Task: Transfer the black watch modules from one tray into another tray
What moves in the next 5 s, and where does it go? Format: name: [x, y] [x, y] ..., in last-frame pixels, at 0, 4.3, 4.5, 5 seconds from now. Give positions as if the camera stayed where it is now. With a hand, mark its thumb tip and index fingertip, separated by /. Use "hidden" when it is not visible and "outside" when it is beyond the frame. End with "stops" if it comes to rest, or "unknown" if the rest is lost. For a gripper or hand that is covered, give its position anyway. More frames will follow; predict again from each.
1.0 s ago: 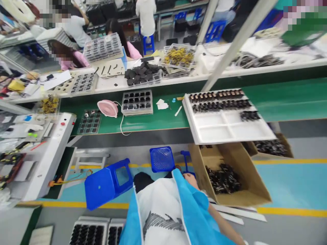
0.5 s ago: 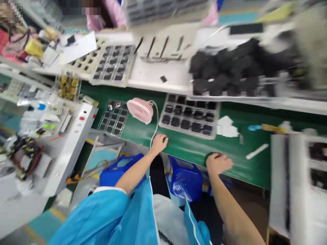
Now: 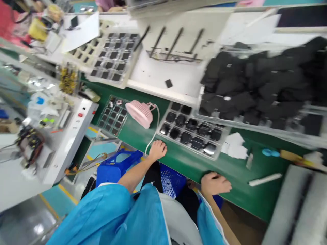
thin clear tray of flat dark parts: [113, 115] [107, 143] [108, 137] [107, 132]
left hand: [164, 146]/[163, 147] [104, 153]/[103, 153] [104, 146]/[103, 145] [118, 138]/[114, 134]

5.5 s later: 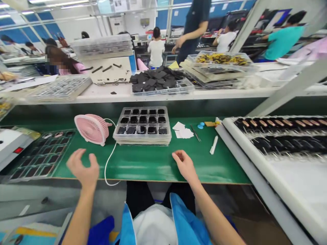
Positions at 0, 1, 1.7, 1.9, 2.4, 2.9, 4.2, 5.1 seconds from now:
pink desk fan: [92, 129] [95, 131] [86, 136] [86, 135] [81, 134] [77, 132] stops
left hand: [93, 154]/[83, 147] [88, 123]/[83, 117] [87, 120]/[79, 122] [85, 119]/[76, 122] [84, 116]/[71, 113] unknown
right hand: [172, 151]/[173, 154] [171, 134]/[167, 131] [170, 134]/[167, 131] [170, 134]/[167, 131] [170, 133]/[167, 130] [170, 132]/[167, 128] [172, 135]/[170, 127] [169, 125]/[166, 126]

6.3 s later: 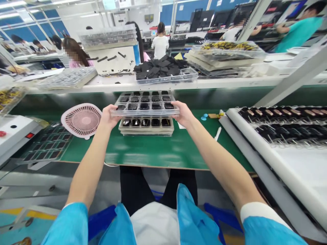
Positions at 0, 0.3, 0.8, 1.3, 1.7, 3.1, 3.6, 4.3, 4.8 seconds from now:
clear tray of black watch modules: [145, 103] [147, 145] [147, 155] [148, 152] stops
black watch module: hidden [163, 103] [163, 103] [163, 103] [163, 103] [168, 90] [162, 101] [165, 101] [165, 101]
black watch module: hidden [165, 111] [165, 111] [165, 111] [165, 111] [165, 111] [165, 111] [164, 109] [163, 97]
left hand: [117, 106]/[119, 105] [111, 162]/[115, 147] [117, 164]/[118, 160] [119, 157]/[119, 156] [115, 159]/[114, 158] [171, 94]/[166, 91] [162, 101]/[163, 99] [165, 109]/[162, 107] [169, 97]/[165, 96]

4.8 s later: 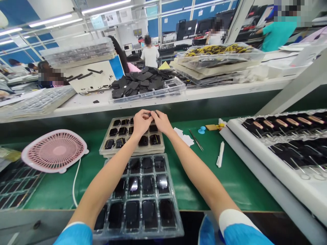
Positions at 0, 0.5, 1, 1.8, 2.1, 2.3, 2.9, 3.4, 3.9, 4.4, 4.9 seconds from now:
black watch module: [147, 116] [154, 123] [154, 128] stops
black watch module: [155, 140] [155, 140] [155, 140] [144, 118] [146, 123] [153, 138] [155, 141] stops
black watch module: [143, 141] [143, 141] [143, 141] [143, 141] [143, 141] [143, 141] [142, 141] [136, 128] [139, 131] [143, 142] [143, 142]
black watch module: [143, 130] [143, 130] [143, 130] [143, 130] [143, 130] [143, 130] [143, 130] hidden hidden [141, 129] [143, 119]
left hand: [155, 116]/[151, 114] [156, 124]/[154, 122] [153, 131]/[151, 131] [151, 121]/[142, 119] [151, 124]/[145, 124] [155, 137]/[155, 136] [142, 141]/[141, 139] [142, 132]/[137, 129] [143, 133]/[141, 130] [140, 128]/[142, 127] [147, 121]/[145, 121]
right hand: [151, 111]/[154, 119] [168, 110]/[170, 115] [162, 106]/[169, 114] [143, 114]/[146, 123] [155, 106]/[155, 117] [165, 105]/[169, 113] [143, 116]/[153, 125] [134, 125]/[141, 132] [156, 109]/[157, 119] [153, 107]/[158, 119] [144, 114]/[148, 122]

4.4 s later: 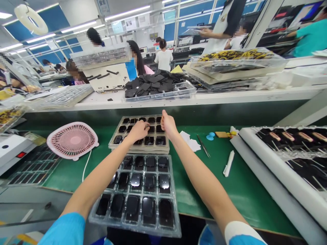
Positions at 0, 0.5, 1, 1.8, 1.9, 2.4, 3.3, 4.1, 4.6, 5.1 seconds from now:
black watch module: [149, 128] [151, 119] [151, 127] stops
black watch module: [151, 120] [151, 120] [151, 120] [151, 117] [154, 113] [154, 115] [151, 121] stops
black watch module: hidden hidden hidden hidden hidden hidden [141, 119] [150, 118] [141, 120] [140, 123]
left hand: [148, 127]/[149, 127] [155, 121]/[153, 121] [151, 125]/[150, 124] [152, 118]/[151, 116] [155, 116]/[153, 113] [154, 115]/[152, 113] [143, 120]/[142, 118] [151, 118]/[149, 116] [141, 120]/[140, 118] [144, 130]/[139, 130]
right hand: [162, 108]/[165, 120] [152, 114]/[155, 122] [171, 107]/[170, 116] [166, 108]/[172, 117] [165, 108]/[170, 119] [169, 108]/[171, 117] [168, 109]/[171, 117] unknown

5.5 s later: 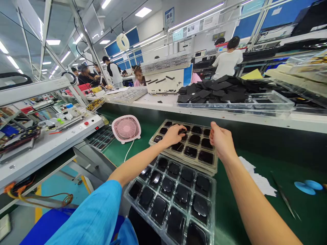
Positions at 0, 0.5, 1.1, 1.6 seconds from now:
black watch module: [182, 135] [197, 129] [185, 128] [184, 138]
left hand: [185, 135]/[187, 131] [210, 136]/[202, 131] [187, 128]/[186, 126] [180, 136]/[178, 137]
right hand: [211, 120]/[217, 136] [200, 123]/[202, 134] [224, 119]/[222, 132] [204, 121]/[215, 135]

